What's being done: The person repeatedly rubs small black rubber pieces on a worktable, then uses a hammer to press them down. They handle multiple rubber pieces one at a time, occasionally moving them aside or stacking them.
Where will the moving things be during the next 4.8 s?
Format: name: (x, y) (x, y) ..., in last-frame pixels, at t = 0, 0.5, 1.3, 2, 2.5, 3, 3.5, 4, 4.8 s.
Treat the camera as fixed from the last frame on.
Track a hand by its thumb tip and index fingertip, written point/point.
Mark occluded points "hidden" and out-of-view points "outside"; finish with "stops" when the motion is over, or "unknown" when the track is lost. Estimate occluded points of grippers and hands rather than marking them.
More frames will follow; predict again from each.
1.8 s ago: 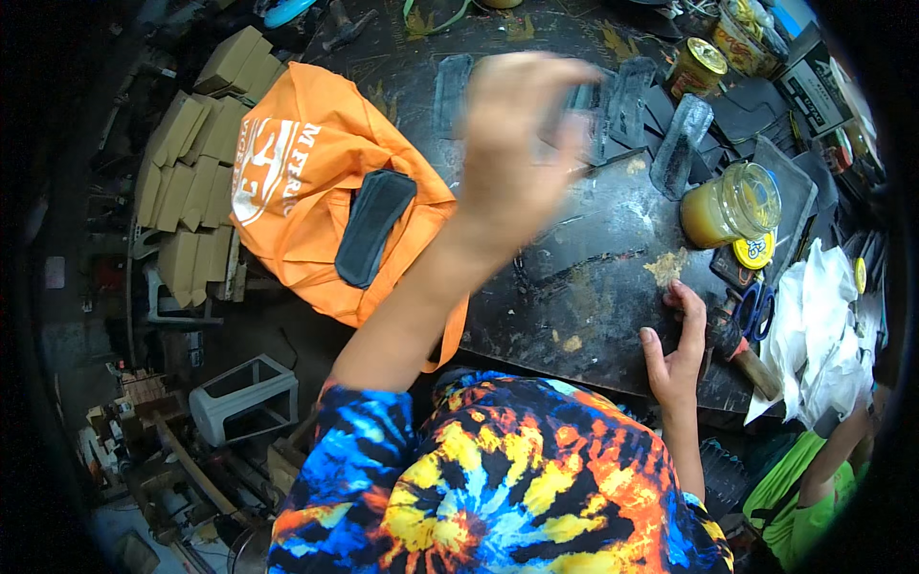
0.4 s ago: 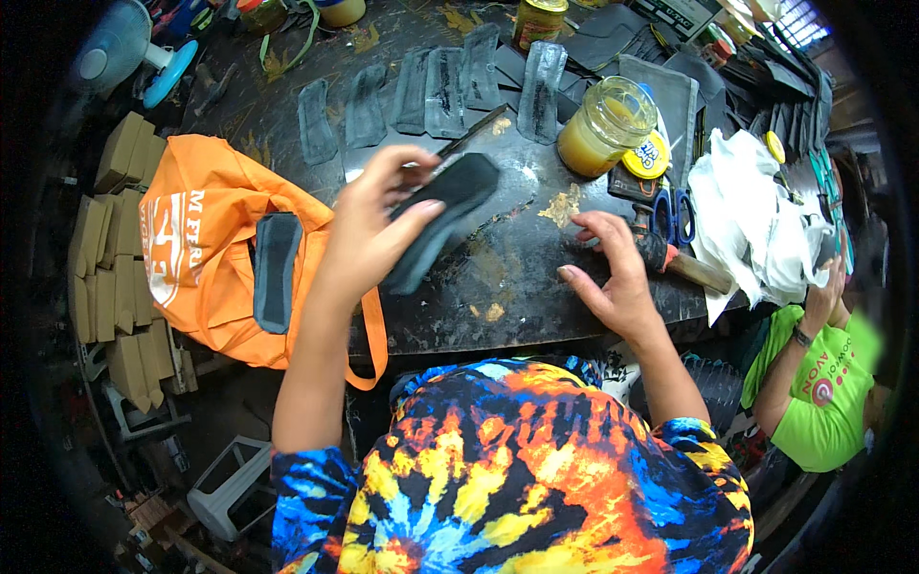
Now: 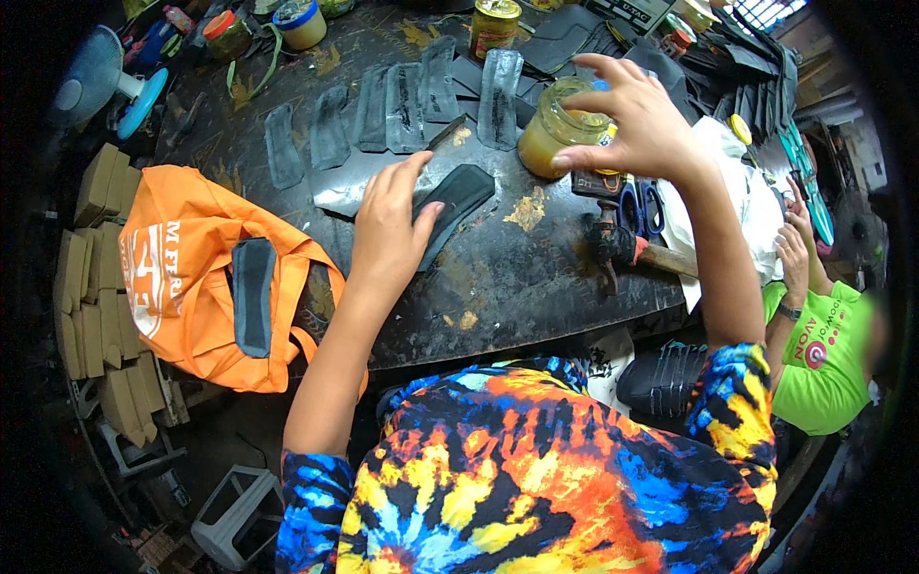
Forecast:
black rubber strip: (451, 205) (444, 211) (431, 216) (434, 217) (434, 217) (434, 217) (434, 217) (434, 217) (471, 187)
left hand: (431, 206)/(427, 160) (417, 261)/(425, 236) (408, 273)/(410, 250) (347, 273)/(347, 254) (347, 273)/(348, 255) (346, 273)/(348, 255) (347, 275)/(347, 256) (366, 244)/(366, 217) (461, 199)/(466, 178)
right hand: (558, 169)/(578, 101) (670, 48)/(686, 24) (463, 237)/(477, 162) (439, 334)/(409, 255) (461, 295)/(482, 196) (434, 331)/(411, 244) (431, 297)/(428, 200) (459, 332)/(446, 268) (521, 252)/(531, 194)

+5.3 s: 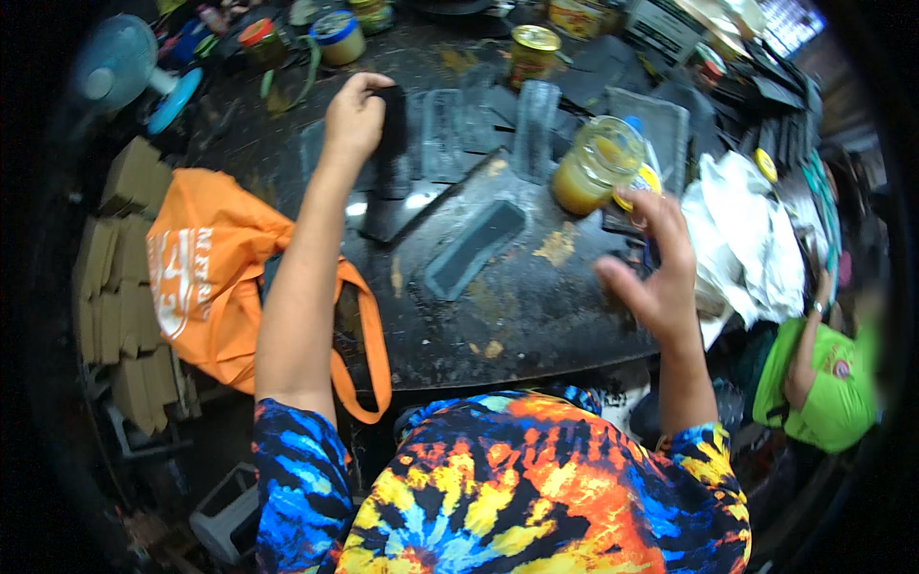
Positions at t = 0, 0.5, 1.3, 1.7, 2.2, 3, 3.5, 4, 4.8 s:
black rubber strip: (474, 248) (474, 248) (475, 247) (459, 252) (459, 252) (459, 252) (459, 252) (459, 252) (494, 218)
left hand: (375, 99)/(388, 80) (374, 252)/(395, 230) (411, 290)/(438, 273) (388, 280)/(406, 262) (383, 273)/(399, 257) (380, 272)/(396, 258) (384, 271)/(397, 257) (380, 273)/(394, 260) (486, 233)/(489, 204)
right hand: (591, 268)/(622, 194) (583, 203)/(616, 151) (491, 279)/(522, 206) (494, 287)/(484, 208) (460, 355)/(438, 277) (489, 321)/(484, 234) (475, 368)/(453, 296) (483, 373)/(462, 305) (501, 284)/(499, 207)

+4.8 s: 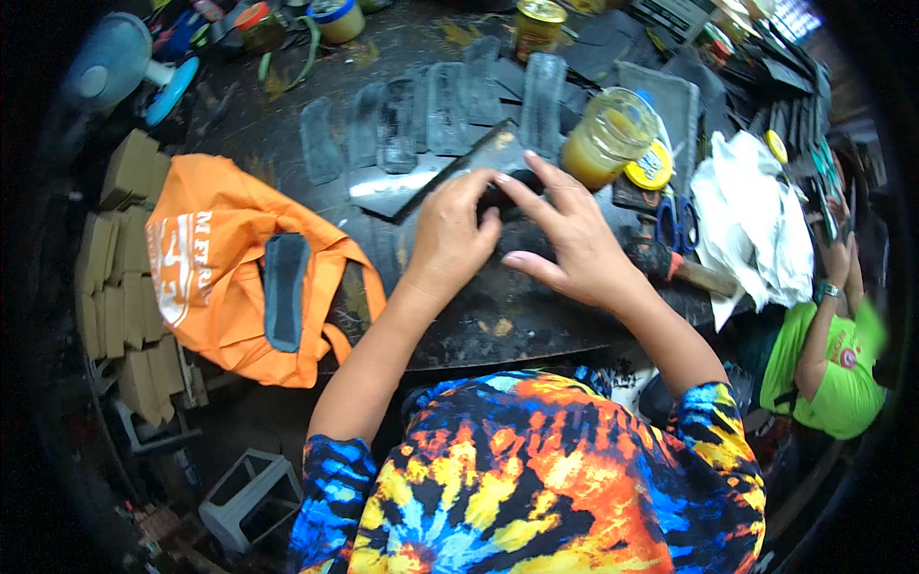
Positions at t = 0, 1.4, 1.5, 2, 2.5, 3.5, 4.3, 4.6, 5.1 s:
black rubber strip: (503, 191) (318, 148) stops
left hand: (493, 208)/(496, 178) (402, 267)/(428, 246) (406, 268)/(432, 248) (406, 272)/(433, 254) (380, 257)/(396, 244) stops
right hand: (510, 260)/(507, 180) (644, 143)/(668, 115) (587, 237)/(608, 171) (505, 254)/(536, 173) (469, 316)/(444, 231) (499, 294)/(507, 203) (470, 342)/(451, 270) (472, 300)/(468, 222) (498, 271)/(505, 206)

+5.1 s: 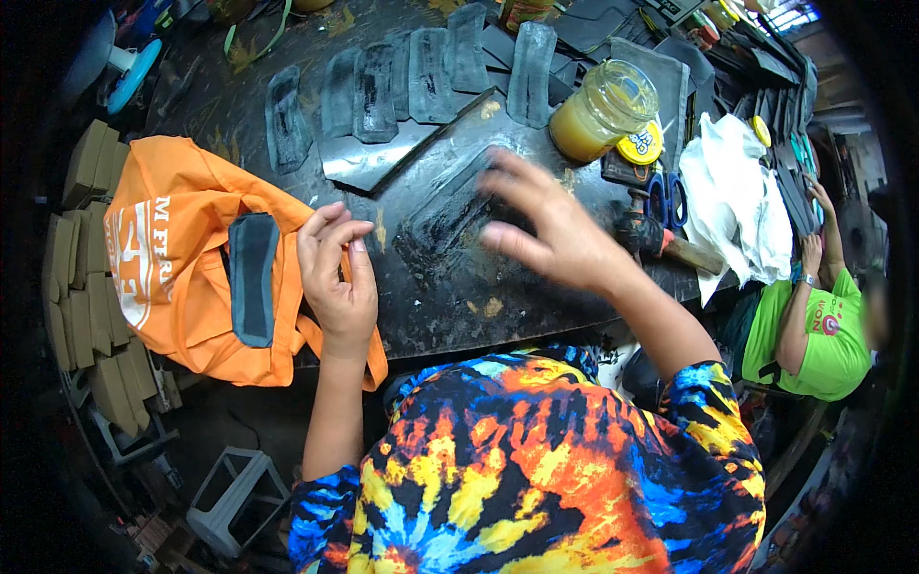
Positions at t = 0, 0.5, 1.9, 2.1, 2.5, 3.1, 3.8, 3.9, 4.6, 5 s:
black rubber strip: (454, 205) (454, 205) (480, 84) (486, 80) (498, 64) stops
black rubber strip: (253, 280) (253, 280) (253, 280) (253, 280) (242, 271) (228, 260) (269, 269) (269, 268) (463, 182) (459, 182)
left hand: (356, 240)/(365, 226) (366, 238)/(374, 219) (477, 56)/(492, 35) (486, 30)/(497, 11) (275, 120)/(266, 103) (223, 265)/(218, 253) (274, 257)/(265, 251) (249, 270)/(245, 265) (436, 175)/(435, 146) (440, 217)/(427, 170)
right hand: (483, 246)/(487, 178) (488, 236)/(490, 170) (528, 299)/(550, 225) (528, 300)/(552, 226) (546, 279)/(567, 214) (558, 262)/(575, 204) (602, 232)/(622, 166) (618, 186)/(651, 114) (718, 62)/(731, 56) (505, 214)/(483, 157)

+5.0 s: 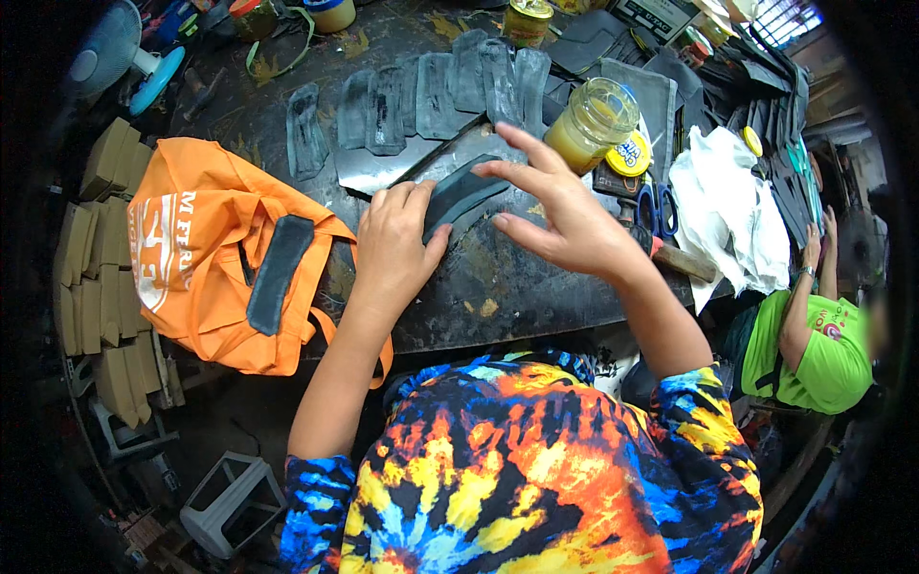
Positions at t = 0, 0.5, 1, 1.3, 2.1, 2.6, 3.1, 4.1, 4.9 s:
black rubber strip: (459, 192) (459, 190) (445, 193) (445, 193) (445, 193) (445, 193) (445, 193) (466, 194) (308, 102)
left hand: (444, 229)/(432, 184) (436, 220)/(431, 193) (362, 244)/(360, 230) (359, 243)/(361, 234) (370, 249)/(379, 239) (367, 248)/(378, 238) (361, 249)/(369, 238) (460, 205)/(467, 185) (308, 116)/(301, 75)
right hand: (502, 224)/(483, 170) (479, 224)/(507, 154) (428, 286)/(412, 202) (440, 311)/(418, 248) (474, 259)/(484, 171) (445, 317)/(430, 248) (413, 316)/(400, 224) (549, 283)/(554, 211) (574, 158)/(591, 107)

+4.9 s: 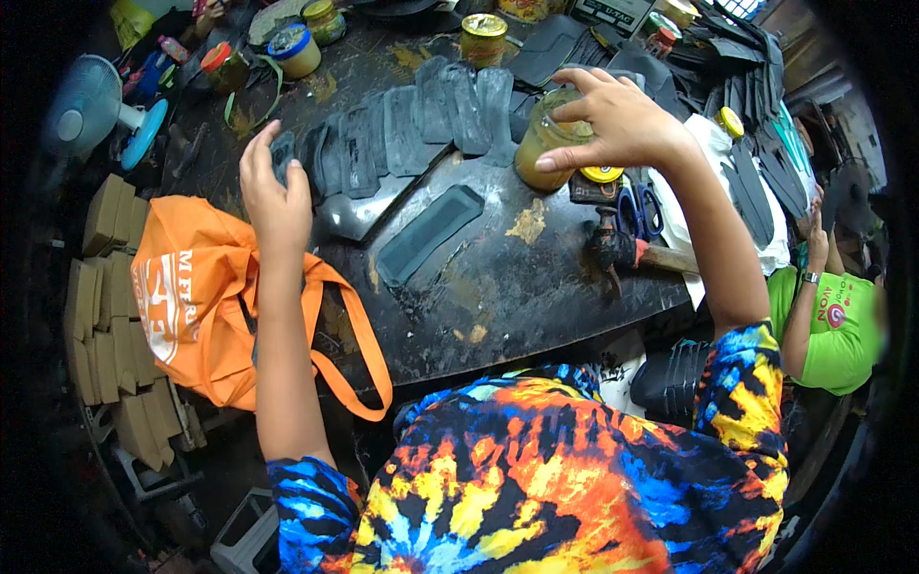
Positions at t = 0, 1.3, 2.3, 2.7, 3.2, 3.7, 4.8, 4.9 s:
black rubber strip: (284, 155) (284, 183) stops
black rubber strip: (429, 234) (429, 234) (429, 234) (429, 234) (429, 234) (429, 234) (433, 204) (415, 181)
left hand: (288, 167)/(275, 127) (361, 290)/(377, 271) (344, 285)/(351, 272) (345, 285)/(351, 272) (346, 285)/(353, 271) (342, 287)/(347, 274) (419, 213)/(421, 190) (399, 172)/(402, 151)
right hand: (546, 175)/(560, 117) (460, 274)/(452, 192) (467, 274)/(480, 193) (462, 290)/(476, 196) (421, 367)/(396, 285) (424, 329)/(416, 233) (492, 277)/(482, 191) (516, 278)/(508, 186)

